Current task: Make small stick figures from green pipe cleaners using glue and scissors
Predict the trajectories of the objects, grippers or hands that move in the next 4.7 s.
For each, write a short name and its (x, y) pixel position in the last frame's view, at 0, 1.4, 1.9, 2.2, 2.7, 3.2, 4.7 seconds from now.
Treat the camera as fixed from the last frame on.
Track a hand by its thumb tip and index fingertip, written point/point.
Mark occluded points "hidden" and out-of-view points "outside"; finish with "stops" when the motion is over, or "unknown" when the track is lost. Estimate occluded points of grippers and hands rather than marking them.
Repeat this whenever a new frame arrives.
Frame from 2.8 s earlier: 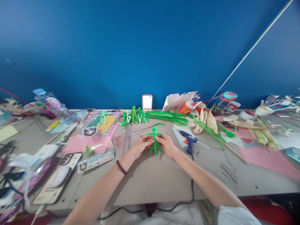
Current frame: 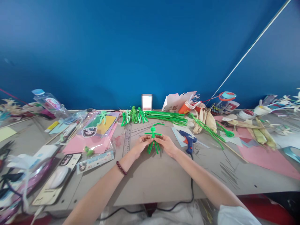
green pipe cleaner stick figure: (153, 138) (154, 139) (152, 139) (151, 140) (146, 137) (146, 133) (151, 135)
left hand: (154, 139)/(153, 138) (154, 139)/(155, 139) (152, 137)/(153, 136) (153, 138)/(151, 139) (148, 134)/(145, 134) (146, 131)/(147, 133) (152, 137)/(151, 138)
right hand: (155, 139)/(154, 137) (155, 138)/(159, 141) (155, 139)/(154, 140) (153, 141)/(152, 140) (152, 141)/(153, 144) stops

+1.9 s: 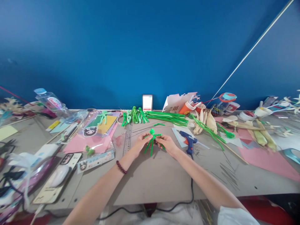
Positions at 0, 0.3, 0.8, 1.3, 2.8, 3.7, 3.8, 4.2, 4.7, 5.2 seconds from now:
green pipe cleaner stick figure: (153, 139) (151, 140) (146, 137) (146, 133) (152, 135) (156, 138) stops
left hand: (153, 137)/(153, 136) (154, 138)/(151, 139) (149, 134)/(146, 134) (147, 131)/(148, 133) (152, 137)/(152, 138) (155, 141)/(155, 139) (155, 141)/(155, 139) (154, 138)/(153, 138) (156, 139)/(157, 141) (156, 141)/(157, 146)

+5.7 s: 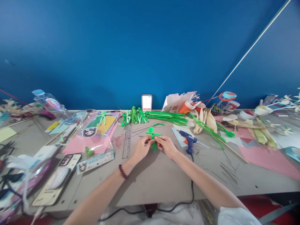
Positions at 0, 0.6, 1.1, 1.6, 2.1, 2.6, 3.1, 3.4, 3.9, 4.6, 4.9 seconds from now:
green pipe cleaner stick figure: (153, 137) (157, 139) (156, 139) (156, 139) (145, 133) stops
short green pipe cleaner piece: (158, 124) (158, 124) (158, 124) (158, 124) (158, 124) (158, 124) (156, 123) (154, 128) (148, 131) stops
left hand: (155, 140)/(155, 142) (157, 143)/(159, 147) (156, 142)/(155, 148) (154, 139)/(156, 146) (148, 133)/(149, 136) (146, 132)/(146, 136) (146, 132)/(148, 133) (146, 132)/(146, 131) (147, 134)/(145, 134) (144, 131)/(144, 137) (145, 132)/(143, 135)
right hand: (155, 138)/(154, 141) (155, 140)/(157, 143) (155, 141)/(153, 142) (154, 139)/(154, 142) (158, 136)/(156, 135) (159, 125)/(156, 123) (159, 124)/(157, 123) (154, 129)/(153, 130) (152, 133)/(152, 133) stops

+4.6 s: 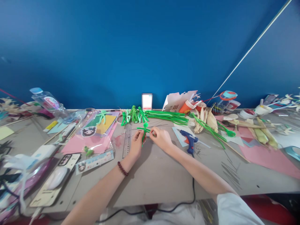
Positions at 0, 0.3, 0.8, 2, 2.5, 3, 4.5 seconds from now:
green pipe cleaner stick figure: (145, 133) (144, 133) (142, 132) (158, 145) (147, 132) (141, 130) (140, 131)
left hand: (144, 131)/(144, 136) (145, 131)/(143, 134) (144, 130)/(143, 132) (155, 146)/(155, 151) (148, 135)/(147, 138) (142, 129)/(140, 135) (141, 128)/(141, 131)
right hand: (152, 133)/(151, 134) (151, 133)/(150, 133) (150, 131)/(149, 134) (156, 139)/(157, 141) (148, 138)/(150, 139) (148, 135)/(148, 138) (149, 133)/(148, 134)

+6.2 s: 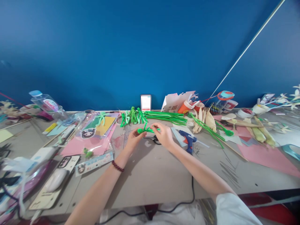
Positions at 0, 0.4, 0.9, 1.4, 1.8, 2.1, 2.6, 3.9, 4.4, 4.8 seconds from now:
green pipe cleaner stick figure: (146, 131) (147, 131) (152, 137) (147, 132) (143, 130) (144, 130) (148, 132) (145, 131) (146, 133) (152, 137)
left hand: (147, 133)/(145, 132) (147, 134)/(145, 133) (152, 138)/(150, 138) (146, 133)/(145, 131) (143, 132)/(141, 131) (143, 132)/(142, 133) (145, 134)/(147, 133) (145, 132)/(143, 134) (146, 134)/(147, 132) (151, 137)/(150, 137)
right hand: (152, 127)/(150, 128) (152, 127)/(150, 128) (153, 127)/(152, 129) (149, 134)/(151, 136) (145, 137)/(145, 141) (145, 138)/(144, 141) (151, 129)/(149, 131) (146, 137)/(146, 141) (149, 132)/(148, 133) (153, 132)/(153, 135)

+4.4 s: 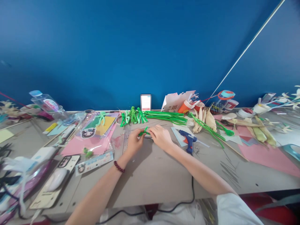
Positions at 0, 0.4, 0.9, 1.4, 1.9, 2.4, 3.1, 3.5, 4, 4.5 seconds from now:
green pipe cleaner stick figure: (146, 133) (152, 137) (145, 131) (145, 132) (146, 131) (144, 131) (145, 134) (148, 135) (148, 135) (153, 136)
left hand: (146, 134)/(146, 132) (151, 137)/(150, 136) (145, 132)/(144, 132) (143, 130)/(145, 134) (146, 132)/(146, 133) (144, 131)/(143, 134) (148, 133)/(147, 137) (151, 136)/(150, 137) (150, 135)/(149, 135) (150, 137)/(151, 135)

